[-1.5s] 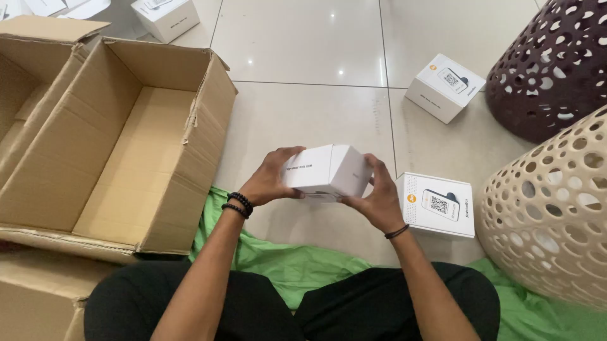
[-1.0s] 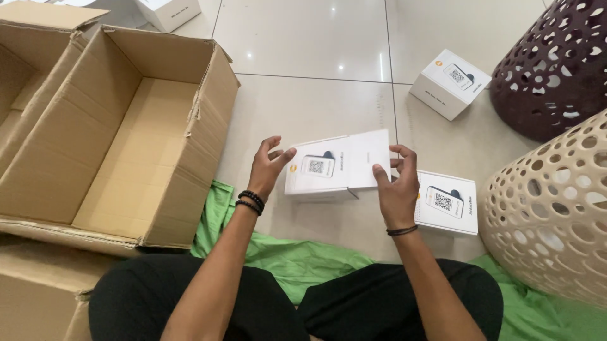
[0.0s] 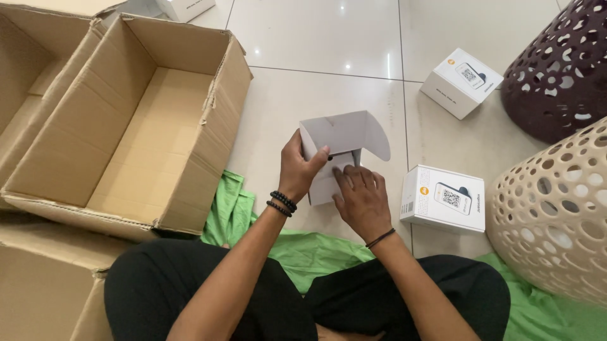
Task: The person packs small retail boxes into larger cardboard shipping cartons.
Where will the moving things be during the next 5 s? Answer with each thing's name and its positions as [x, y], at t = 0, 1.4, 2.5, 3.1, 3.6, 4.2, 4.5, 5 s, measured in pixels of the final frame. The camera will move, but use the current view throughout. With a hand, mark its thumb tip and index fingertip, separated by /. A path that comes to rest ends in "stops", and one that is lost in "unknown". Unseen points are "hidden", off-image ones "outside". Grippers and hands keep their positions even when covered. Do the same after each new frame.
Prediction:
white retail box: [337, 161] [332, 188] [334, 187] [318, 181] [318, 181] [318, 181] [332, 178] [336, 181]
folded white cardboard insert: [327, 180] [324, 207] [123, 166] stops
small white cardboard holder: hidden hidden [318, 203] [303, 158] [36, 98] outside stops
left hand: [326, 149]/[320, 135] [316, 172]/[307, 171] [318, 172]/[314, 170] [296, 154]/[306, 131] [45, 109]/[38, 111] [262, 153]/[262, 131] [329, 193]/[336, 182] [320, 196]/[326, 186]
right hand: [337, 197]/[336, 169] [320, 229]/[322, 193] [323, 201]/[323, 191] [325, 165]/[324, 155] [192, 167]/[174, 140] [315, 177]/[314, 167] [324, 222]/[327, 195] [325, 227]/[325, 198]

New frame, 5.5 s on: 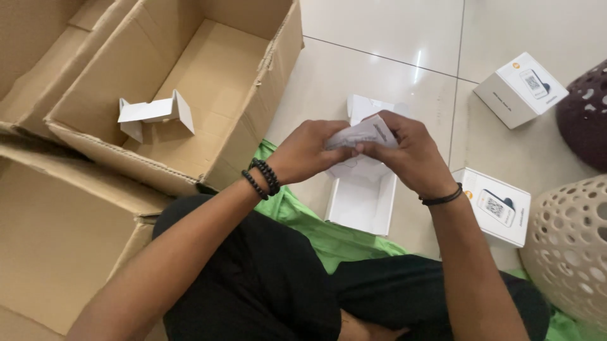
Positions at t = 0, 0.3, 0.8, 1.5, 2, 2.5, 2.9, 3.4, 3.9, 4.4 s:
white retail box: [365, 185] [365, 185] [365, 185] [365, 170] [383, 160] [378, 172] [370, 194] [236, 52] outside hidden
white paper leaflets: [360, 142] [144, 140] [77, 239] stops
left hand: [358, 157]/[351, 142] [139, 144]/[132, 125] [66, 172]/[28, 149] [351, 122]/[348, 138] [357, 156]/[362, 130] [353, 155]/[356, 139] [363, 171]/[344, 149] [187, 28]/[202, 32] outside [408, 149]/[403, 139]
right hand: [359, 149]/[360, 137] [302, 146]/[304, 111] [358, 167]/[356, 149] [376, 233]/[382, 223] [433, 152]/[416, 145] [416, 158]/[413, 150] [393, 177]/[396, 163] [359, 134]/[346, 115] [338, 156]/[324, 153] [449, 181]/[442, 174]

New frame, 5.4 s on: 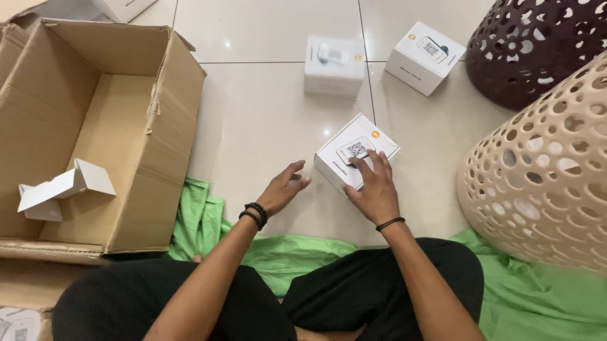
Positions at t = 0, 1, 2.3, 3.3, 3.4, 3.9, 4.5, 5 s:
white retail box: [356, 154] [314, 173] [308, 186] [292, 157] [295, 154] [286, 171] stops
folded white cardboard insert: hidden hidden [329, 202] [301, 183] [308, 184] [288, 163] [97, 179] [97, 179]
small white cardboard holder: hidden hidden hidden [288, 163] [288, 163] [288, 163] [301, 190] [295, 186]
left hand: [309, 180]/[303, 161] [292, 162]/[293, 160] [317, 198]/[320, 185] [293, 205]/[300, 180] [299, 208]/[298, 174] [285, 198]/[265, 145] [223, 164]/[206, 129] [276, 166]/[271, 152]
right hand: [347, 187]/[353, 160] [326, 212]/[312, 177] [339, 175]/[335, 168] [301, 159]/[306, 133] [313, 158]/[311, 145] [325, 165]/[314, 149] [298, 218]/[296, 205] [299, 199]/[298, 188]

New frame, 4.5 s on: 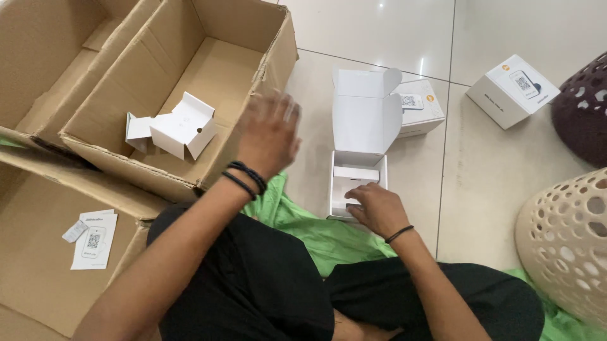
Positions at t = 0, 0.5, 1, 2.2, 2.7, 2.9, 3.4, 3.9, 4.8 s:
white retail box: [361, 161] [361, 161] [361, 161] [365, 161] [365, 167] [365, 170] [365, 170] [365, 170] [357, 206]
small white cardboard holder: [355, 185] [353, 179] [311, 125] [48, 92] stops
white paper leaflets: hidden [351, 207] [351, 207] [349, 208] [355, 179] [335, 150] [42, 214] [62, 251] [62, 251]
left hand: [298, 141]/[294, 105] [346, 155]/[341, 141] [297, 143]/[285, 100] [349, 178]/[350, 164] [349, 172]/[346, 149] [338, 158]/[328, 145] [20, 205]/outside [326, 127]/[319, 119] [338, 167]/[326, 168]
right hand: [349, 209]/[349, 197] [360, 190]/[361, 180] [315, 150]/[312, 124] [349, 198]/[350, 178] [353, 187]/[354, 170] [331, 155]/[339, 133] [262, 173]/[260, 148] [415, 146]/[417, 142] [393, 178]/[393, 175]

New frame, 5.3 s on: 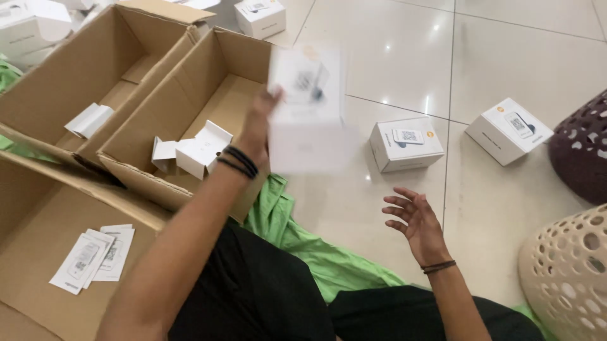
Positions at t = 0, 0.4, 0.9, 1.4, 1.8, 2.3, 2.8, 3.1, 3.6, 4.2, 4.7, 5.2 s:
white retail box: [406, 144] [406, 144] [406, 138] [407, 151] [359, 177] [368, 184] [372, 222] [380, 192] [376, 187] [380, 207] [384, 198] [363, 198]
left hand: [280, 87]/[289, 80] [285, 80]/[285, 81] [389, 169]/[386, 149] [379, 190]/[387, 163] [343, 175]/[330, 163] [344, 166]/[342, 172] [360, 207]/[373, 191] [350, 163]/[349, 154] [357, 179]/[351, 165] [341, 171]/[345, 180] [352, 173]/[352, 155] [348, 176]/[327, 161]
right hand: [422, 194]/[396, 190] [415, 198]/[397, 198] [440, 189]/[428, 186] [432, 186]/[434, 182] [378, 198]/[375, 192] [375, 213]/[390, 179] [386, 209]/[415, 177] [405, 200]/[400, 190] [395, 202]/[398, 199] [422, 204]/[402, 191] [373, 207]/[379, 178] [357, 190]/[367, 177]

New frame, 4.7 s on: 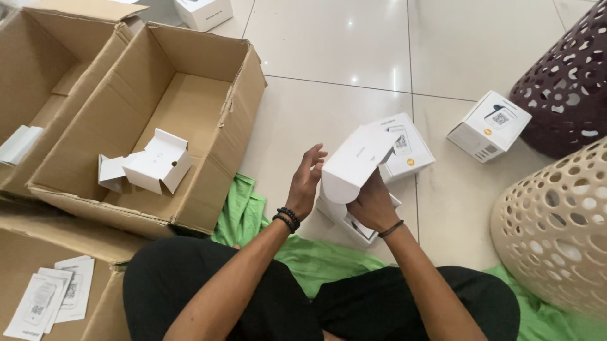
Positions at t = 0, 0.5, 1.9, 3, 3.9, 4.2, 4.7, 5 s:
white retail box: [356, 185] [337, 187] [344, 189] [350, 191] [350, 191] [350, 191] [342, 184] [343, 185]
folded white cardboard insert: [362, 227] [362, 227] [342, 218] [152, 184] stops
small white cardboard holder: hidden hidden hidden [345, 204] outside outside hidden hidden
left hand: [320, 164]/[319, 145] [318, 166]/[296, 153] [333, 223]/[333, 186] [301, 170]/[292, 134] [151, 128]/[127, 98] [332, 194]/[333, 185] [339, 205]/[340, 194] [340, 220]/[342, 209]
right hand: [347, 194]/[349, 164] [329, 179]/[338, 164] [348, 226]/[343, 191] [345, 223]/[349, 222] [341, 206]/[344, 187] [357, 217]/[356, 211] [358, 208]/[361, 198] [359, 208]/[360, 198]

